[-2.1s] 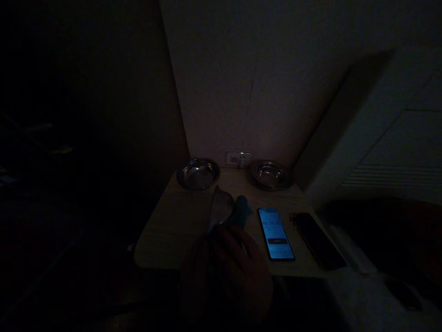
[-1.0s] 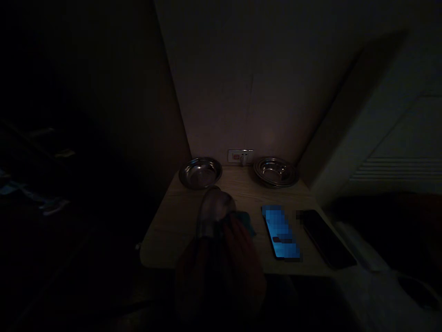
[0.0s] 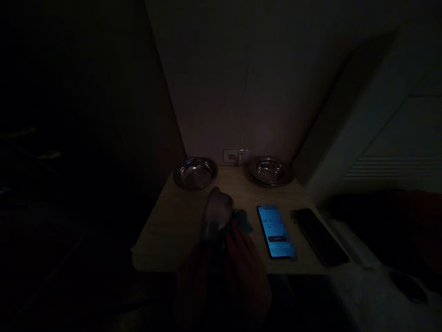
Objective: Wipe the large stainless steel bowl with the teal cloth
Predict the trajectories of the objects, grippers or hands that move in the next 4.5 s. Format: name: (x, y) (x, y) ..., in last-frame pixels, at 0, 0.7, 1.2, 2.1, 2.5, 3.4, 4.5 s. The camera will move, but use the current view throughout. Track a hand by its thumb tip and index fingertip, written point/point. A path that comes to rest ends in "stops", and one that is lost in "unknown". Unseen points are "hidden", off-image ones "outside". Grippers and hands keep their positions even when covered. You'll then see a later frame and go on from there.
stainless steel bowl: (217, 218) (227, 219) (228, 216) (228, 214) (226, 212) (222, 227) (218, 223)
teal cloth: (238, 224) (238, 213) (240, 208) (239, 205) (242, 199) (225, 212) (232, 225)
right hand: (230, 245)/(223, 222) (241, 232)/(228, 213) (235, 232)/(221, 215) (236, 230)/(222, 217) (228, 231)/(215, 213) (233, 217)/(221, 203) (236, 248)/(227, 231)

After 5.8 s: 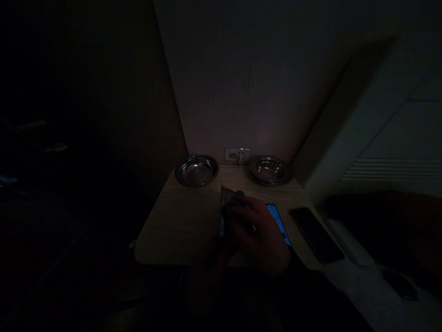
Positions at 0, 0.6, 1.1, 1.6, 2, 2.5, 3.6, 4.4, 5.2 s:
stainless steel bowl: (227, 216) (225, 214) (223, 218) (224, 212) (219, 227) (215, 219) (209, 218) (214, 218) (219, 219)
teal cloth: (233, 207) (231, 203) (226, 206) (234, 202) (230, 213) (234, 216) stops
left hand: (225, 245)/(228, 236) (223, 249)/(224, 238) (223, 250)/(226, 241) (223, 253)/(224, 245) (209, 255)/(204, 238) (204, 239)/(206, 233) (204, 245)/(206, 246) unknown
right hand: (231, 229)/(224, 219) (223, 223)/(216, 213) (228, 219)/(221, 212) (227, 224)/(218, 217) (231, 209)/(223, 202) (233, 246)/(225, 231) (228, 240)/(220, 226) (231, 238)/(222, 224) (236, 239)/(226, 226)

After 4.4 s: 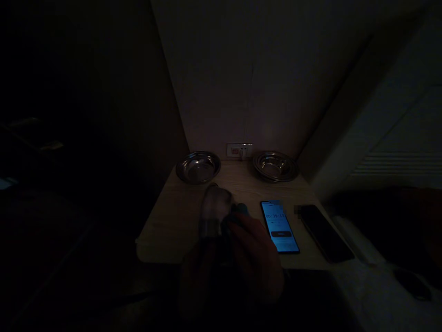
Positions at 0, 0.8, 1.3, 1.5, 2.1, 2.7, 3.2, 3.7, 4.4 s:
stainless steel bowl: (215, 217) (220, 218) (224, 217) (223, 218) (224, 208) (224, 211) (230, 211) (228, 211) (222, 215)
teal cloth: (235, 216) (237, 215) (237, 224) (234, 218) (238, 196) (235, 205) (240, 203) (238, 205) (235, 209)
right hand: (234, 238)/(224, 223) (239, 239)/(228, 225) (242, 240)/(232, 225) (241, 234)/(230, 218) (227, 233)/(215, 227) (233, 247)/(220, 237) (235, 233)/(223, 223) (236, 233)/(224, 222) (233, 245)/(221, 232)

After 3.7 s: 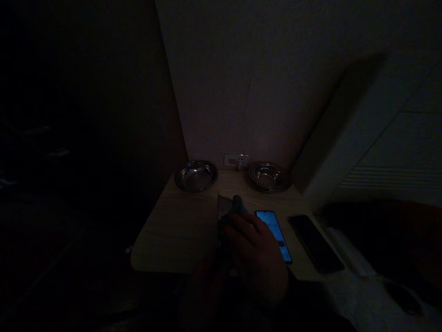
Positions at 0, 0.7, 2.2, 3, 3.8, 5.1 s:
stainless steel bowl: (225, 217) (219, 220) (226, 212) (227, 203) (223, 204) (219, 204)
teal cloth: (235, 210) (232, 215) (234, 217) (239, 199) (231, 208) (231, 199)
left hand: (225, 260)/(224, 251) (214, 253)/(211, 241) (222, 237)/(225, 234) (220, 225)/(224, 227) (218, 223)/(222, 224) (213, 231)/(215, 233)
right hand: (232, 238)/(221, 227) (229, 249)/(218, 236) (239, 230)/(229, 218) (235, 221)/(225, 212) (234, 224)/(225, 212) (229, 218)/(220, 210)

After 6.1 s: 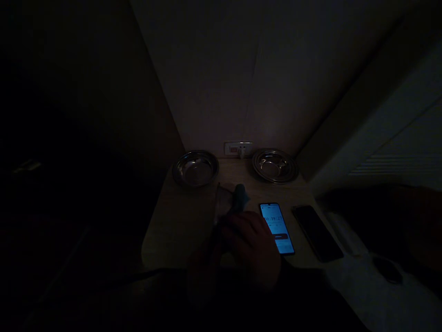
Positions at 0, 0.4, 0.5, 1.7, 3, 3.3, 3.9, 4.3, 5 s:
stainless steel bowl: (224, 210) (220, 208) (222, 209) (219, 210) (205, 218) (207, 217) (210, 216) (210, 215) (206, 213)
teal cloth: (238, 200) (237, 200) (237, 202) (231, 202) (229, 220) (231, 218) (230, 212) (229, 210) (230, 215)
right hand: (228, 231)/(220, 223) (219, 236)/(211, 228) (220, 231)/(212, 223) (222, 227)/(213, 219) (231, 249)/(221, 234) (228, 254)/(220, 239) (227, 237)/(218, 228) (224, 232)/(215, 225) (222, 248)/(217, 235)

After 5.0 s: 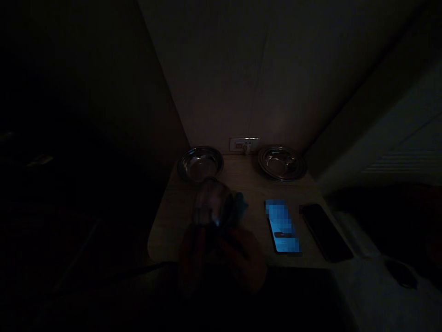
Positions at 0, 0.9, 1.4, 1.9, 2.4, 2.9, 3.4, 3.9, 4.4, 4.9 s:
stainless steel bowl: (211, 208) (217, 211) (217, 213) (228, 212) (233, 208) (232, 211) (234, 206) (233, 211) stops
teal cloth: (234, 211) (231, 217) (229, 221) (237, 211) (243, 201) (239, 204) (246, 204) (247, 212) (244, 228) (247, 215)
left hand: (202, 229)/(203, 228) (210, 237)/(208, 231) (210, 237)/(210, 229) (221, 244)/(223, 234) (224, 248)/(225, 237) (223, 239)/(221, 226) (230, 243)/(229, 235) (234, 238)/(233, 234) (233, 234)/(228, 232) (228, 237)/(225, 233)
right hand: (226, 244)/(221, 231) (235, 226)/(226, 212) (236, 223)/(228, 211) (241, 226)/(233, 215) (238, 225)/(230, 215) (242, 223)/(233, 214) (245, 232)/(234, 219) (252, 251)/(242, 234) (281, 231)/(278, 221) (246, 256)/(241, 236)

